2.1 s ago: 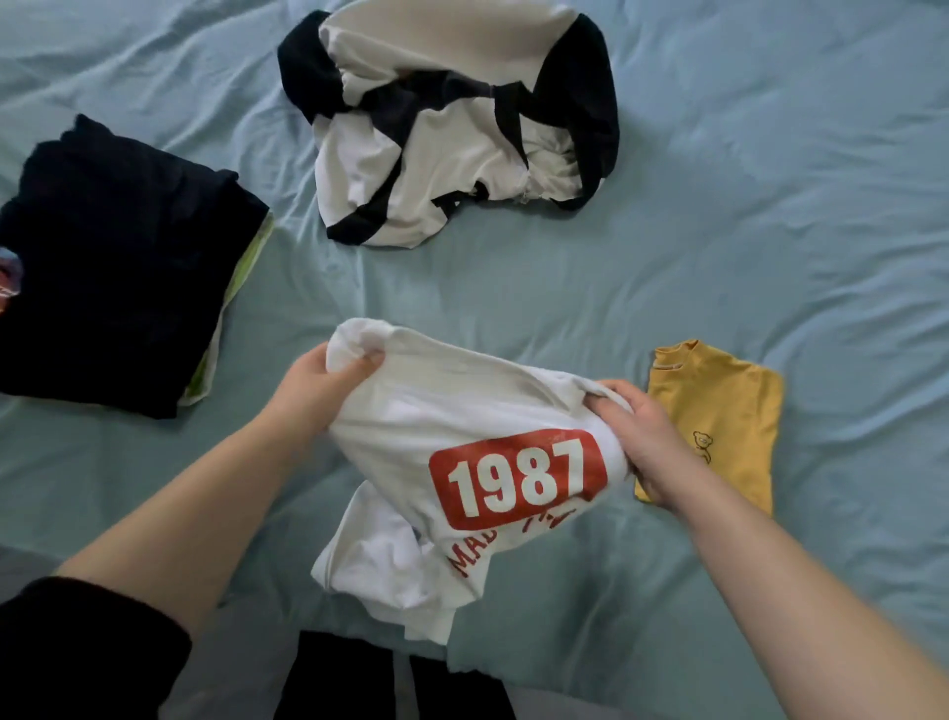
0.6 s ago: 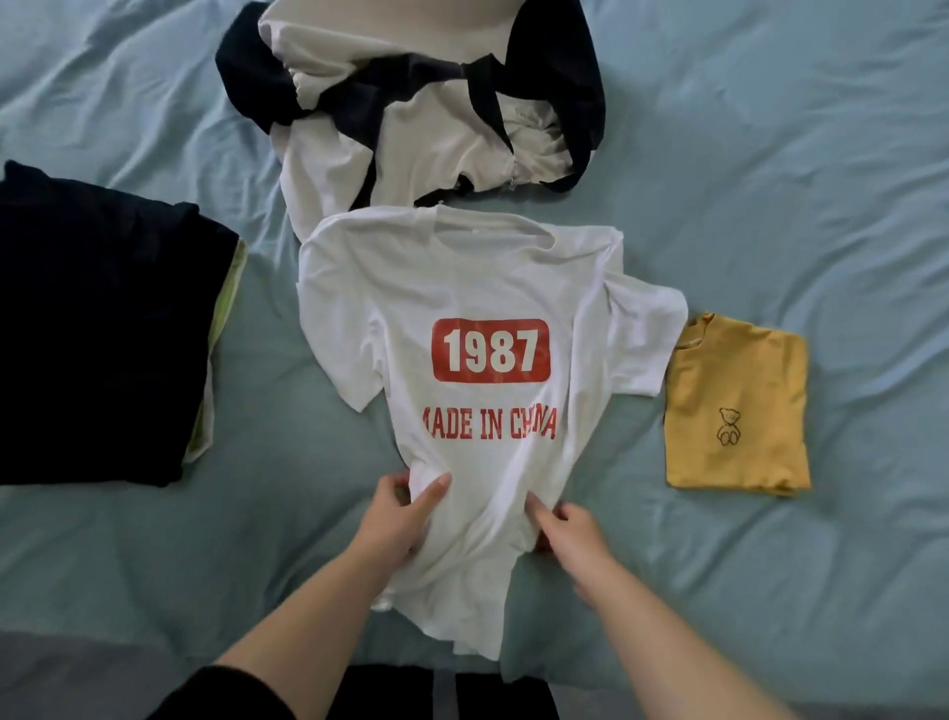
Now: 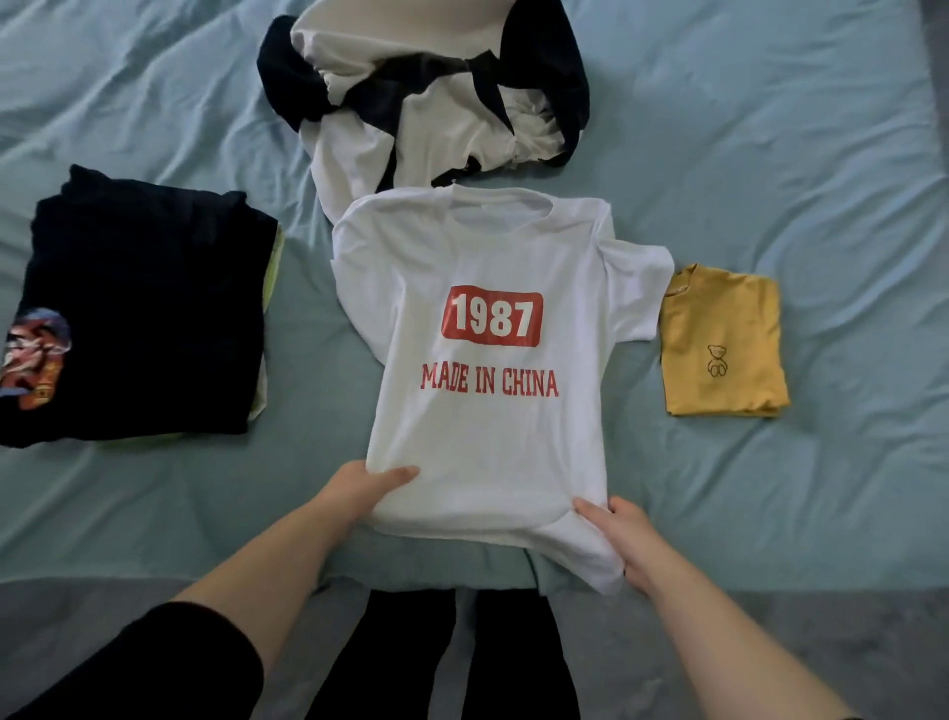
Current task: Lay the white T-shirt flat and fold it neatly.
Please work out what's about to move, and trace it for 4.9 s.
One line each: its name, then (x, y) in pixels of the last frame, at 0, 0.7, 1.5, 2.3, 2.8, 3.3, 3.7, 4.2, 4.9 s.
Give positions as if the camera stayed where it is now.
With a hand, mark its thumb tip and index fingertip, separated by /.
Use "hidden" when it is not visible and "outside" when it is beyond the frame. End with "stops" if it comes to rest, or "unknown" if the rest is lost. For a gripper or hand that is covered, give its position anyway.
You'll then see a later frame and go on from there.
white T-shirt with red print: (489, 364) (487, 391) (490, 404) (490, 403) (490, 403) (493, 402) (483, 389) (487, 398) (487, 398)
left hand: (419, 468)/(403, 474) (343, 532)/(332, 544) (331, 562)/(335, 580) (481, 529)/(445, 454) (391, 414)/(337, 380) (374, 309)/(363, 308) (359, 280)/(359, 283) (316, 271)/(276, 221) (420, 358)/(398, 311)
right hand: (573, 503)/(575, 508) (590, 559)/(585, 530) (641, 576)/(648, 591) (495, 514)/(508, 456) (451, 475)/(462, 416) (397, 346)/(429, 294) (396, 344)/(428, 293) (394, 345)/(426, 295) (464, 343)/(466, 318)

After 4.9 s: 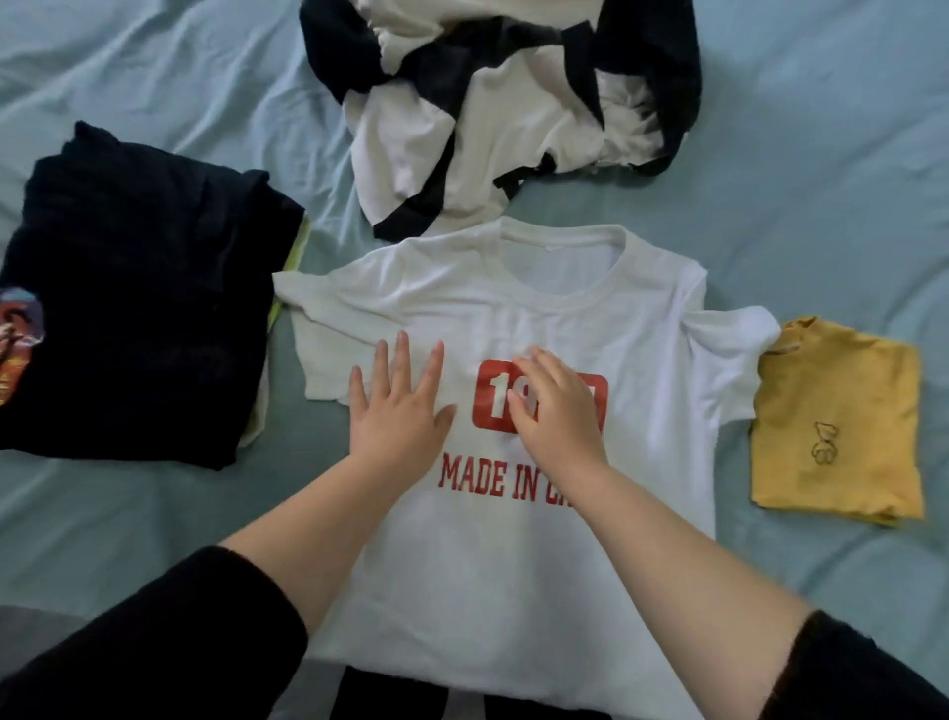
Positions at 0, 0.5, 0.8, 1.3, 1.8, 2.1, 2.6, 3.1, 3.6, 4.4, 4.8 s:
white T-shirt with red print: (526, 453) (526, 453) (540, 456) (575, 479) (524, 452) (524, 452) (524, 452) (532, 487) (531, 483) (538, 487) (538, 451)
left hand: (453, 395)/(433, 336) (738, 321)/(724, 283) (741, 336)/(722, 322) (814, 310)/(827, 290) (709, 443)/(656, 347) (594, 615)/(586, 521) outside/(558, 648) outside outside (372, 686)/(395, 691) (422, 512)/(353, 514)
right hand: (509, 385)/(514, 352) (745, 416)/(720, 419) (745, 388)/(749, 401) (795, 420)/(802, 418) (711, 458)/(731, 409) (648, 596)/(677, 539) (665, 717)/outside outside outside/(619, 708) (704, 708)/(683, 712) (760, 546)/(745, 567)

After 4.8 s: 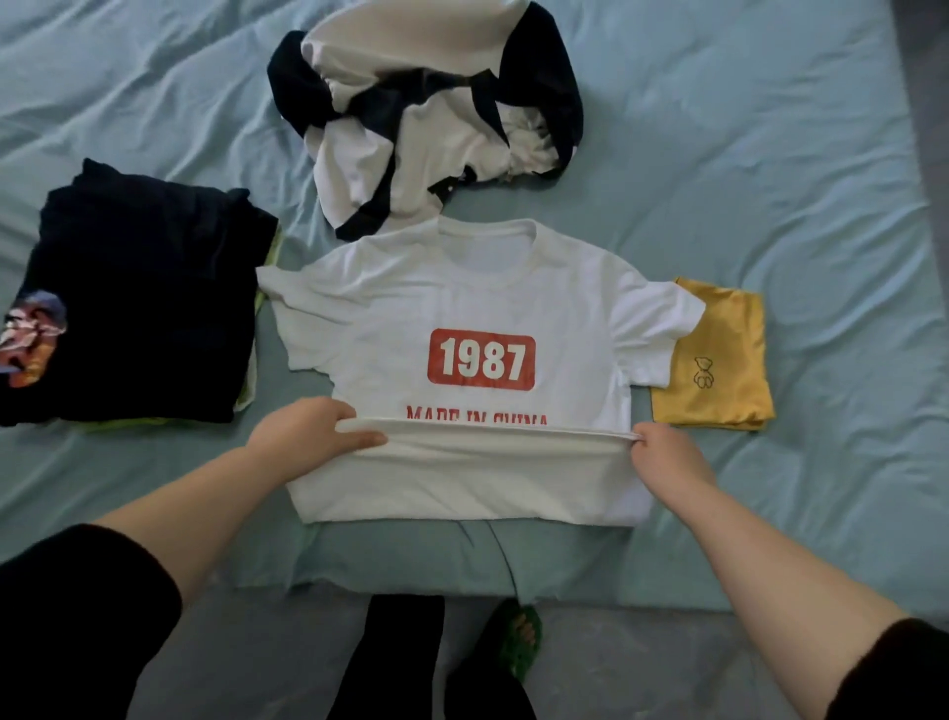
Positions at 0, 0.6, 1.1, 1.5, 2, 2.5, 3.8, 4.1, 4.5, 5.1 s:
white T-shirt with red print: (477, 389) (481, 356) (487, 329) (485, 324) (485, 324) (485, 324) (502, 365) (555, 330) (558, 409) (503, 399)
left hand: (388, 434)/(333, 444) (361, 294)/(359, 297) (367, 221)/(365, 213) (438, 295)/(436, 248) (407, 401)/(412, 360) (385, 409)/(392, 420) (651, 356)/(645, 341) (686, 359)/(679, 354) (705, 352)/(705, 350) (601, 317)/(612, 333)
right hand: (650, 444)/(639, 459) (630, 319)/(627, 338) (624, 250)/(623, 252) (517, 298)/(519, 259) (552, 391)/(554, 357) (597, 415)/(588, 417) (643, 434)/(652, 443) (658, 433)/(665, 443) (655, 440)/(652, 435) (644, 446)/(656, 443)

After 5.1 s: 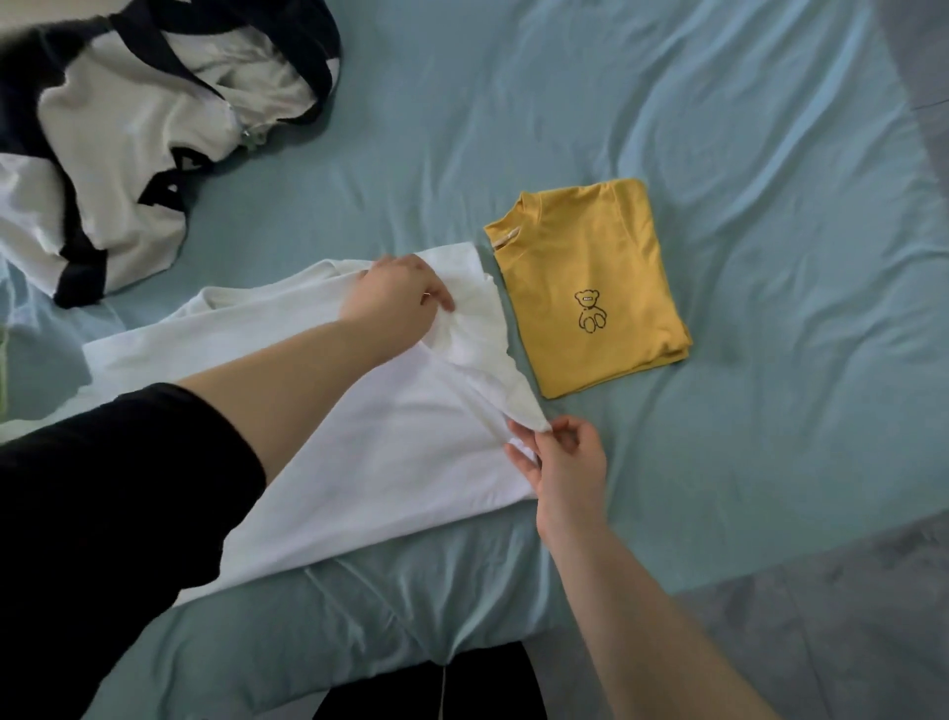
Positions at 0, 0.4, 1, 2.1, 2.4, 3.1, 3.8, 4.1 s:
white T-shirt with red print: (326, 445) (308, 378) (290, 421) (268, 467) (238, 475) (254, 407) (281, 448) (269, 393)
left hand: (421, 291)/(451, 304) (510, 390)/(494, 295) (425, 448)/(411, 356) (86, 531)/(96, 552) (87, 526)/(106, 526) (202, 519)/(177, 470) (172, 506)/(133, 505) (175, 497)/(164, 530)
right hand: (537, 432)/(546, 427) (550, 467)/(539, 452) (512, 481)/(513, 440) (72, 373)/(82, 370) (45, 405)/(62, 412) (106, 438)/(75, 393) (137, 319)/(130, 338) (95, 451)/(159, 410)

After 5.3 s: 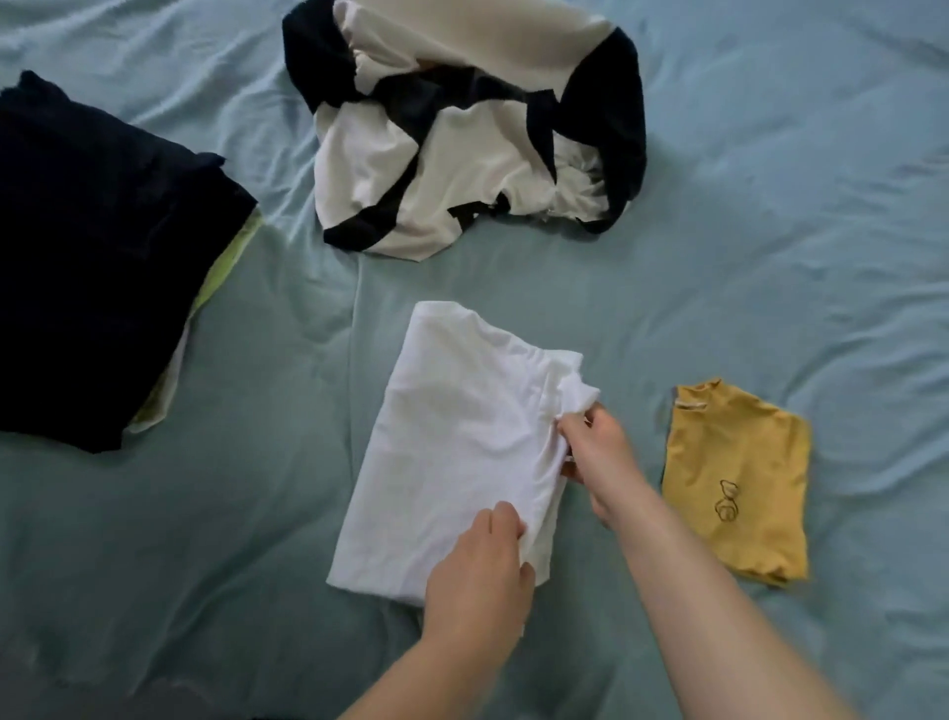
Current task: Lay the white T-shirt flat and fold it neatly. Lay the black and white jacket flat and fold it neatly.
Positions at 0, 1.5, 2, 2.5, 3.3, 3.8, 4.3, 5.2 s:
white T-shirt with red print: (460, 453) (460, 474) (572, 508) (699, 472) (735, 441) stops
black and white zip jacket: (467, 111) (467, 111) (467, 111) (467, 111) (467, 111) (467, 111) (467, 174) (398, 356)
left hand: (518, 553)/(514, 537) (405, 424)/(367, 415) (538, 425)/(542, 406) (685, 447)/(653, 399) (608, 508)/(599, 412) (446, 362)/(388, 283) (408, 330)/(384, 315) (362, 529)/(394, 518)
right hand: (558, 419)/(547, 407) (534, 482)/(549, 494) (677, 497)/(678, 523) (812, 480)/(826, 476) (700, 496)/(712, 451) (456, 276)/(459, 176) (440, 302)/(442, 301) (576, 623)/(565, 503)

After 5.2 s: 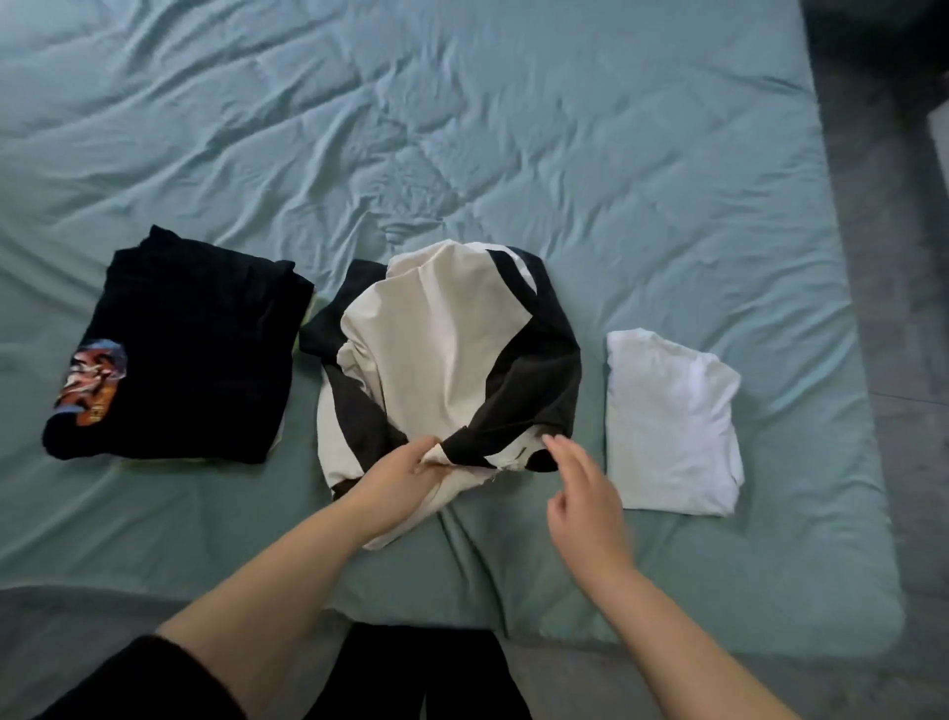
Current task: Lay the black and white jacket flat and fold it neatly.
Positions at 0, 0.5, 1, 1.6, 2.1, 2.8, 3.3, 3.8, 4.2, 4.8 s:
black and white zip jacket: (445, 371) (389, 434) (421, 519) (480, 521) (484, 372) (487, 318) (487, 318) (488, 329) (491, 325) (489, 321)
left hand: (444, 465)/(459, 458) (307, 482)/(307, 437) (290, 459)/(287, 519) (400, 353)/(392, 378) (403, 205)/(403, 216) (483, 319)/(461, 255) (403, 376)/(345, 344) (295, 358)/(313, 359) (292, 366)/(267, 310) (385, 384)/(382, 385)
right hand: (565, 495)/(549, 434) (516, 404)/(488, 398) (619, 522)/(615, 530) (634, 392)/(643, 415) (609, 235)/(613, 249) (493, 299)/(522, 262) (470, 397)/(474, 351) (412, 429)/(414, 380) (407, 428)/(410, 442) (492, 423)/(494, 426)

